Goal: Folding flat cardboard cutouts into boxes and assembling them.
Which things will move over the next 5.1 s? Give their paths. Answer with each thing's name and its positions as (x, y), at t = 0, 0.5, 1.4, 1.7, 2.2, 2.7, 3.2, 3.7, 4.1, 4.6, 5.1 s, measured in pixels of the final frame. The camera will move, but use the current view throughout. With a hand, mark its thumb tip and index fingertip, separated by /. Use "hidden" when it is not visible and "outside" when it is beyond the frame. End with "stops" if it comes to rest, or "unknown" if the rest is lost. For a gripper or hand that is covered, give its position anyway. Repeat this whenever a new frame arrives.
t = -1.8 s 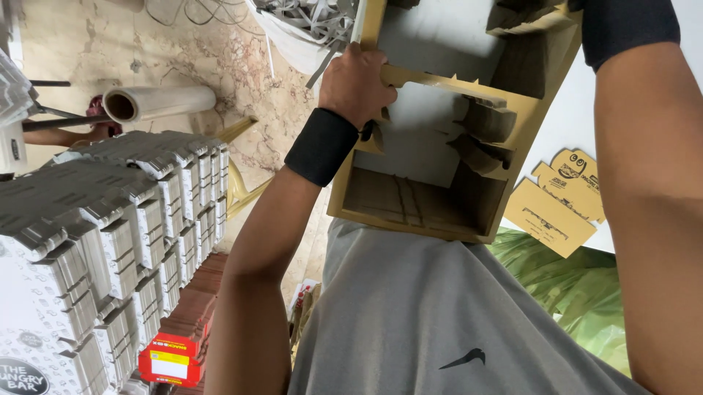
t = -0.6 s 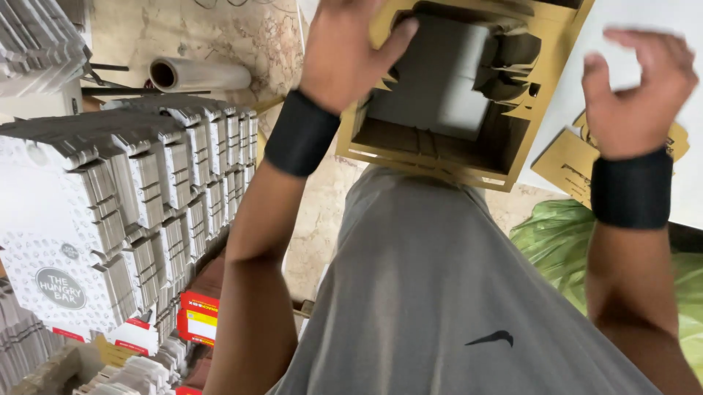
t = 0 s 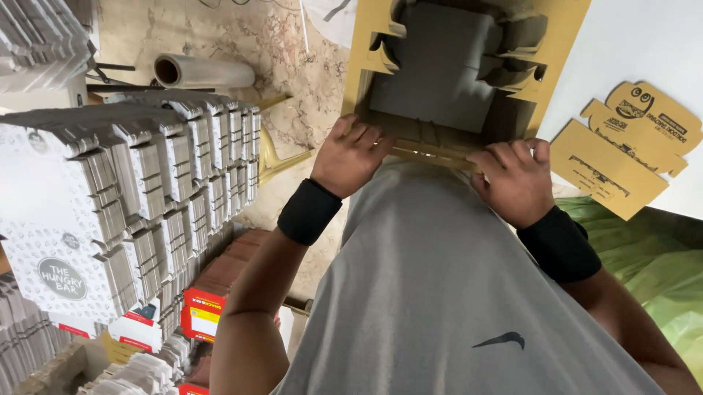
stack of brown cardboard frames: (461, 33) (454, 32) (468, 39) outside outside (471, 18) (471, 12) (478, 5) outside stops
left hand: (388, 138)/(386, 142) (384, 137)/(379, 139) (391, 140)/(385, 139) (386, 144)/(389, 137) (387, 155)/(390, 136) (377, 74)/(381, 46) (374, 63)/(374, 46) (388, 59)/(379, 50) (381, 52)/(374, 60) stops
right hand: (481, 163)/(474, 158) (488, 159)/(481, 155) (455, 164)/(462, 151) (440, 153)/(441, 156) (439, 152)/(443, 160) (446, 143)/(449, 158) (449, 145)/(449, 157) (454, 148)/(445, 160) (450, 131)/(469, 144) outside outside

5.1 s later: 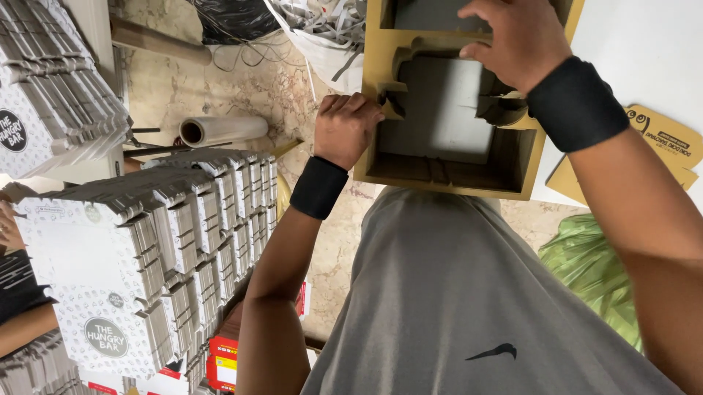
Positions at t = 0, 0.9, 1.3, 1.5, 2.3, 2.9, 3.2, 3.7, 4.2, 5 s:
stack of brown cardboard frames: (461, 49) (455, 53) (464, 35) stops
bundle of printed brown box cutouts: (654, 154) (654, 154) (654, 154) (654, 154) (646, 178) (644, 176) (670, 178) (696, 166) (688, 175) outside
left hand: (378, 110)/(375, 115) (448, 96)/(450, 95) (602, 185)/(600, 186) (684, 231)/(690, 239) (683, 249)/(661, 232) (606, 182)/(582, 169) (678, 170)/(603, 158) (632, 178)/(621, 158) (661, 215)/(644, 199) outside
right hand: (464, 48)/(467, 13) (582, 293)/(576, 299) (613, 292)/(616, 292) (652, 267)/(651, 268) (681, 222)/(649, 224) (671, 225)/(649, 226) (688, 227)/(674, 220) outside outside outside

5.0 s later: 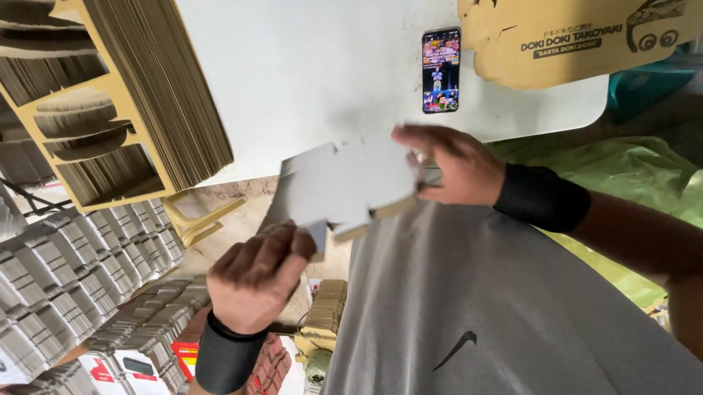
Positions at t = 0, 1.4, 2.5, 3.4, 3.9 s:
bundle of printed brown box cutouts: (346, 187) outside outside outside outside
left hand: (308, 231)/(302, 234) (367, 103)/(346, 65) outside outside (424, 67)/(416, 53)
right hand: (406, 183)/(399, 134) (615, 0)/(603, 13) outside outside (601, 108)/(586, 116)

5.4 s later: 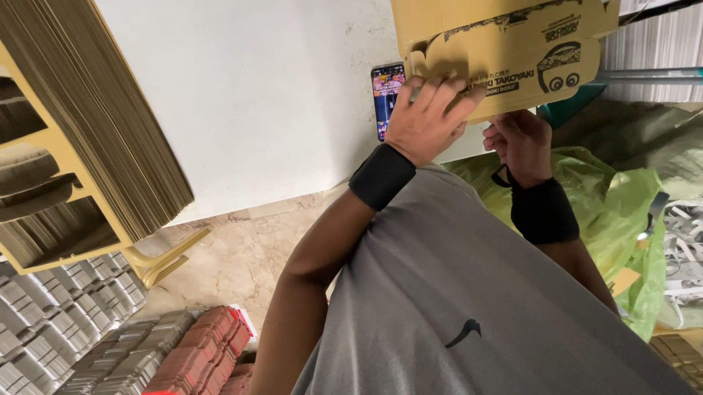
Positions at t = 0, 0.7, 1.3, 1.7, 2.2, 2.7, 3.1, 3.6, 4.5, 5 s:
bundle of printed brown box cutouts: (505, 38) (509, 45) (511, 37) (513, 30) (533, 35) (519, 33) (455, 19) hidden hidden hidden
printed brown box cutout: hidden (528, 128) (535, 116) (551, 107) (552, 129) (688, 108) (615, 48) (512, 38) (516, 24) (517, 30)
left hand: (464, 101)/(474, 88) (450, 113)/(480, 82) (480, 112)/(513, 79) (520, 106)/(530, 100) (524, 99)/(538, 96) (521, 96)/(543, 95) (497, 140)/(501, 102) (422, 77)/(394, 35) (430, 30)/outside (421, 53)/(382, 13)
right hand: (497, 117)/(493, 124) (510, 133)/(505, 150) (526, 111)/(525, 106) (527, 118)/(535, 139) (526, 143)/(527, 148) (697, 171)/outside (602, 104)/(634, 64) (543, 101)/(551, 116) (531, 104)/(532, 98) (659, 36)/(651, 49)

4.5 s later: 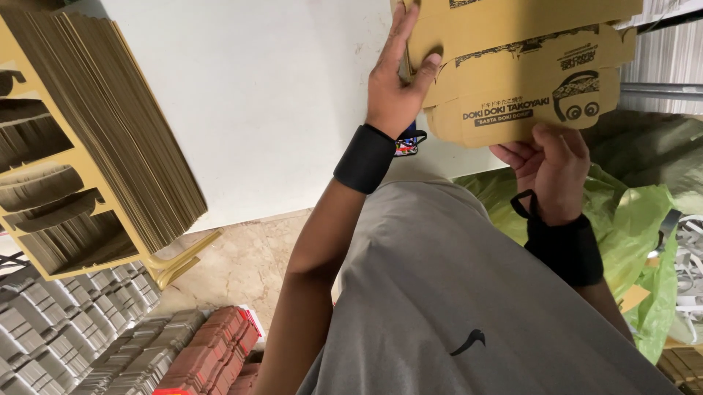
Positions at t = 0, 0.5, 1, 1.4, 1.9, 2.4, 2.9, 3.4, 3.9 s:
printed brown box cutout: (522, 55) (522, 62) (525, 58) (518, 65) (515, 65) (517, 67) (520, 70) (514, 79) (521, 69)
left hand: (436, 58)/(411, 9) (426, 82)/(389, 40) (432, 74)/(394, 32) (434, 110)/(418, 67) (423, 113)/(425, 82) (422, 112)/(421, 75) (429, 110)/(429, 80) (435, 111)/(428, 91) (434, 110)/(428, 82)
right hand: (536, 133)/(538, 126) (671, 63)/(663, 75) (652, 34)/(659, 17) (613, 73)/(623, 28) (610, 76)/(624, 28) (610, 68)/(616, 33) (610, 65)/(607, 33) unknown

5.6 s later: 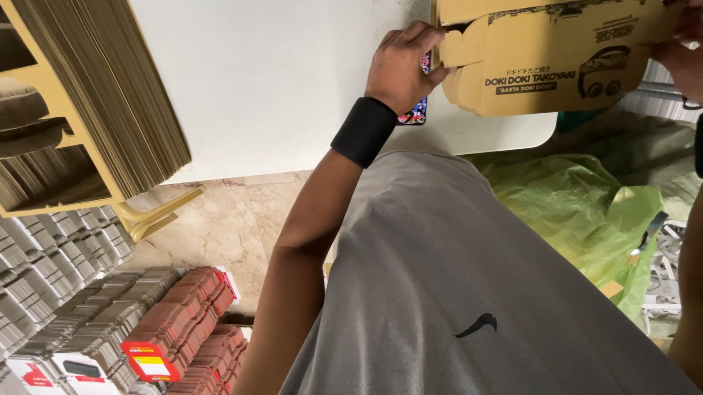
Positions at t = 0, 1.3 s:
left hand: (449, 69)/(444, 37) (372, 62)/(378, 29)

